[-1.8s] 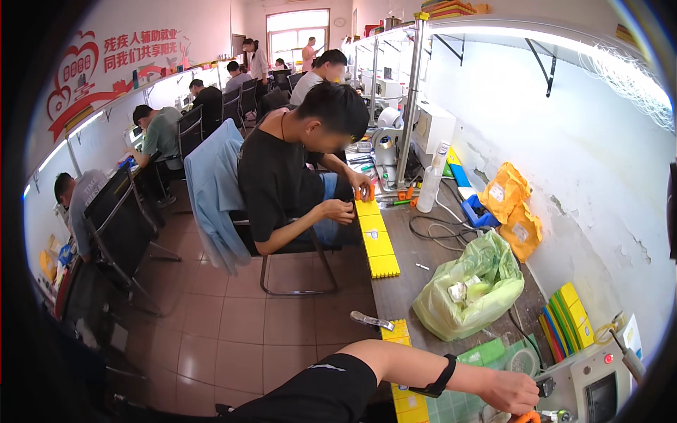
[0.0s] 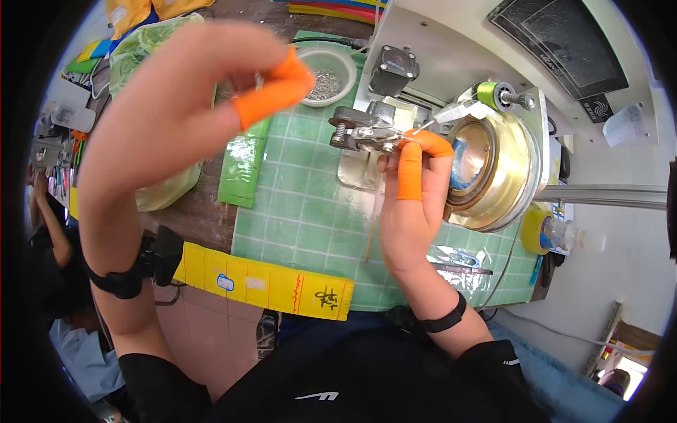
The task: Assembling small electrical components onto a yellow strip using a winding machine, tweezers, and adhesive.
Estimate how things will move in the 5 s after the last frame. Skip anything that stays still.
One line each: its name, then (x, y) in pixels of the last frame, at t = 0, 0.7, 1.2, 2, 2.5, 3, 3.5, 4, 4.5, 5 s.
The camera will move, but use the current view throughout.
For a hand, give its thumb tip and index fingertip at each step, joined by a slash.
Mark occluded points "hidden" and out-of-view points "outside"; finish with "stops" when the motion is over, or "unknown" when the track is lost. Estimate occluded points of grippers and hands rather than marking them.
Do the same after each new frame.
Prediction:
wooden stick with white swab tip: (371, 227) (371, 227) hidden hidden (387, 201) (437, 232) (415, 227) (376, 239) stops
left hand: (273, 105)/(296, 72) (397, 114)/(424, 106) (347, 266)/(351, 253) (366, 243)/(384, 228) (370, 272)/(373, 262) (369, 264)/(369, 258) (364, 271)/(367, 263) (355, 261)/(358, 254) (342, 61)/(362, 59) (334, 104)/(339, 94)
right hand: (408, 154)/(411, 141) (408, 114)/(405, 95) (409, 165)/(405, 149) (392, 202)/(393, 180) (387, 244)/(378, 216) (435, 286)/(439, 247) (405, 286)/(416, 237) (499, 237)/(514, 205) (541, 245)/(539, 225) (527, 242)/(520, 228)

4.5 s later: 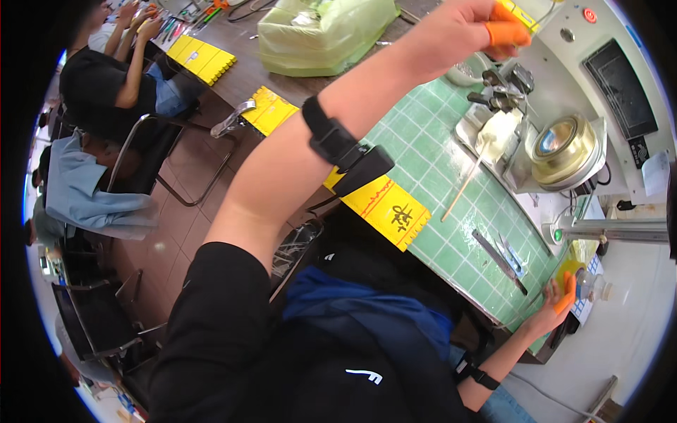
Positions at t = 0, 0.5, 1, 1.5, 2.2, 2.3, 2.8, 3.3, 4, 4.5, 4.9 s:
left hand: (516, 35)/(522, 42) (483, 71)/(486, 69) (447, 58)/(454, 57) (450, 48)/(457, 45) (422, 29)/(433, 25) (425, 34)/(437, 28) (460, 81)/(477, 71) (466, 82)/(483, 71) (470, 95)/(488, 78) (485, 95)/(502, 80) (487, 101)/(504, 84)
right hand: (569, 294)/(572, 277) (558, 288)/(556, 274) (552, 289)/(564, 279) unknown

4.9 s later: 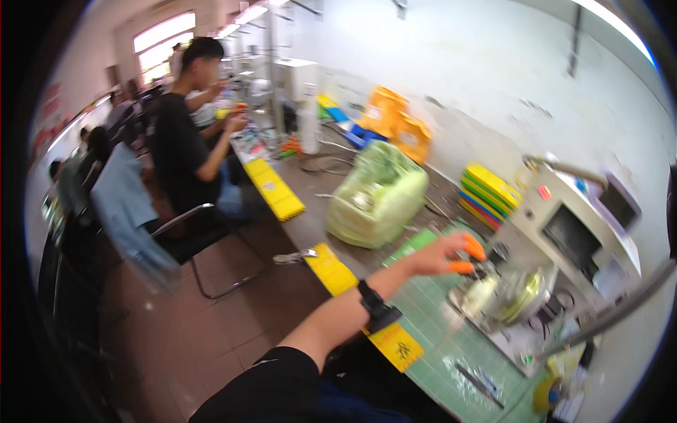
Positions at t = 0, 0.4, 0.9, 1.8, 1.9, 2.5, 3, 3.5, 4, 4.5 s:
blue thread snips: (483, 380) (483, 380) (483, 380) (483, 380) (483, 380) (483, 380) (483, 380) (485, 379) (475, 317) (485, 292)
left hand: (470, 272)/(483, 258) (460, 267)/(475, 255) (460, 264)/(475, 252) (460, 263)/(475, 251) (459, 263)/(474, 251) (457, 251)/(469, 244) (479, 262)/(483, 259) (489, 264)/(488, 266) stops

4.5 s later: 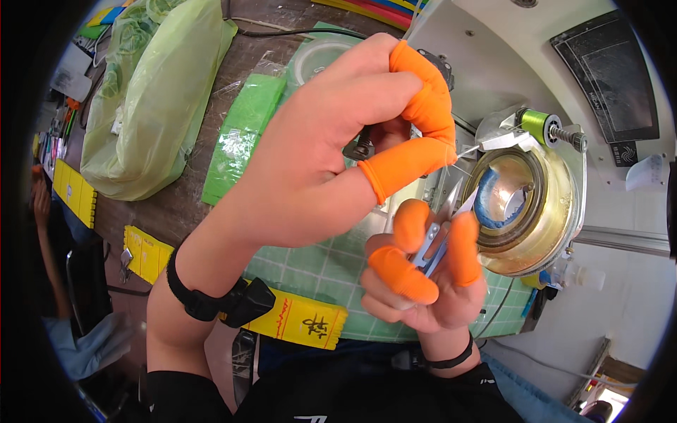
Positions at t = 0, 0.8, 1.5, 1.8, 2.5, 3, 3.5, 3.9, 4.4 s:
blue thread snips: (436, 239) (437, 223) (437, 225) (436, 348) (462, 319) (458, 303) stops
left hand: (428, 159)/(430, 151) (429, 163)/(432, 150) (421, 164)/(428, 152) (441, 148)/(442, 136) (192, 227)/(210, 197) (127, 276)/(116, 221) (356, 147)/(405, 102) (370, 123)/(387, 104) (436, 145)/(423, 131)
right hand: (470, 206)/(383, 211) (460, 197)/(433, 217) (455, 201)/(425, 224) (464, 315)/(401, 347) (446, 319)/(447, 306) (441, 303)/(453, 273) (437, 169)/(428, 144) (457, 152)/(448, 140) (460, 162)/(453, 151)

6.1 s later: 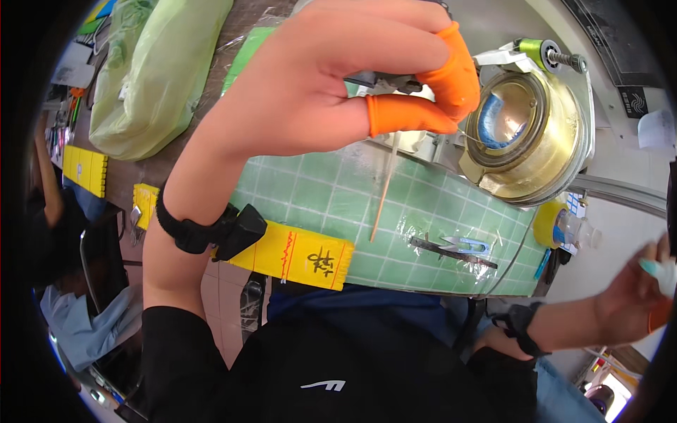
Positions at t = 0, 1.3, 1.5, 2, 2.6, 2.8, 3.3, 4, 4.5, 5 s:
long black tweezers: (453, 253) (453, 253) (453, 253) (453, 253) (453, 253) (453, 253) (454, 251) (500, 284) (632, 217) (598, 195)
small white glue bottle: (662, 275) (617, 129) (615, 129) (634, 169) (631, 273) (609, 248) stops
tiny metal component with fine thread: (461, 134) (471, 120) (473, 119) (480, 129) hidden hidden hidden hidden (471, 128) (474, 125)
left hand: (447, 130)/(453, 110) (453, 123)/(467, 98) (455, 123)/(470, 97) (439, 130)/(456, 103) (298, 77)/outside (287, 68)/outside (356, 61)/(367, 33) (434, 114)/(441, 97) (435, 122)/(444, 104) (440, 125)/(456, 102)

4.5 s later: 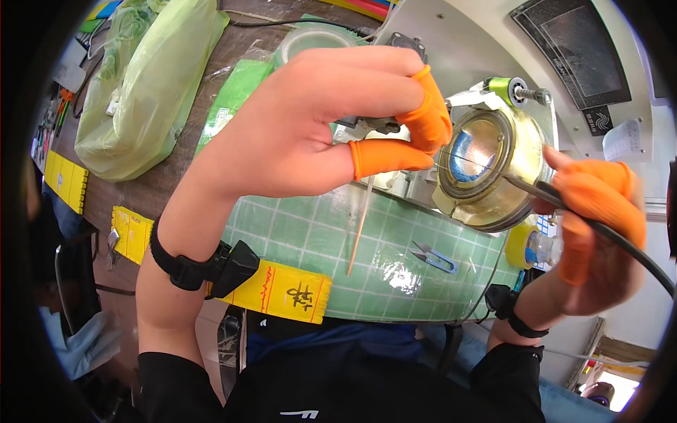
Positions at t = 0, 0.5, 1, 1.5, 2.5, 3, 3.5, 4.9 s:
long black tweezers: (592, 222) (558, 211) (554, 217) (629, 321) (436, 262) stops
tiny metal component with fine thread: (440, 165) (443, 163) (439, 158) hidden hidden hidden hidden (356, 402)
left hand: (407, 161)/(416, 145) (412, 164)/(426, 143) (411, 163)/(423, 141) (412, 169)/(423, 149) (435, 154)/(462, 156) (51, 269)/(43, 248) unknown
right hand: (558, 223)/(576, 168) (487, 195)/(513, 149) (465, 208)/(489, 157) (605, 330)/(615, 300) (541, 215)/(560, 218) (529, 274)/(547, 275) (425, 388)/(434, 346) (348, 418)/(356, 394)

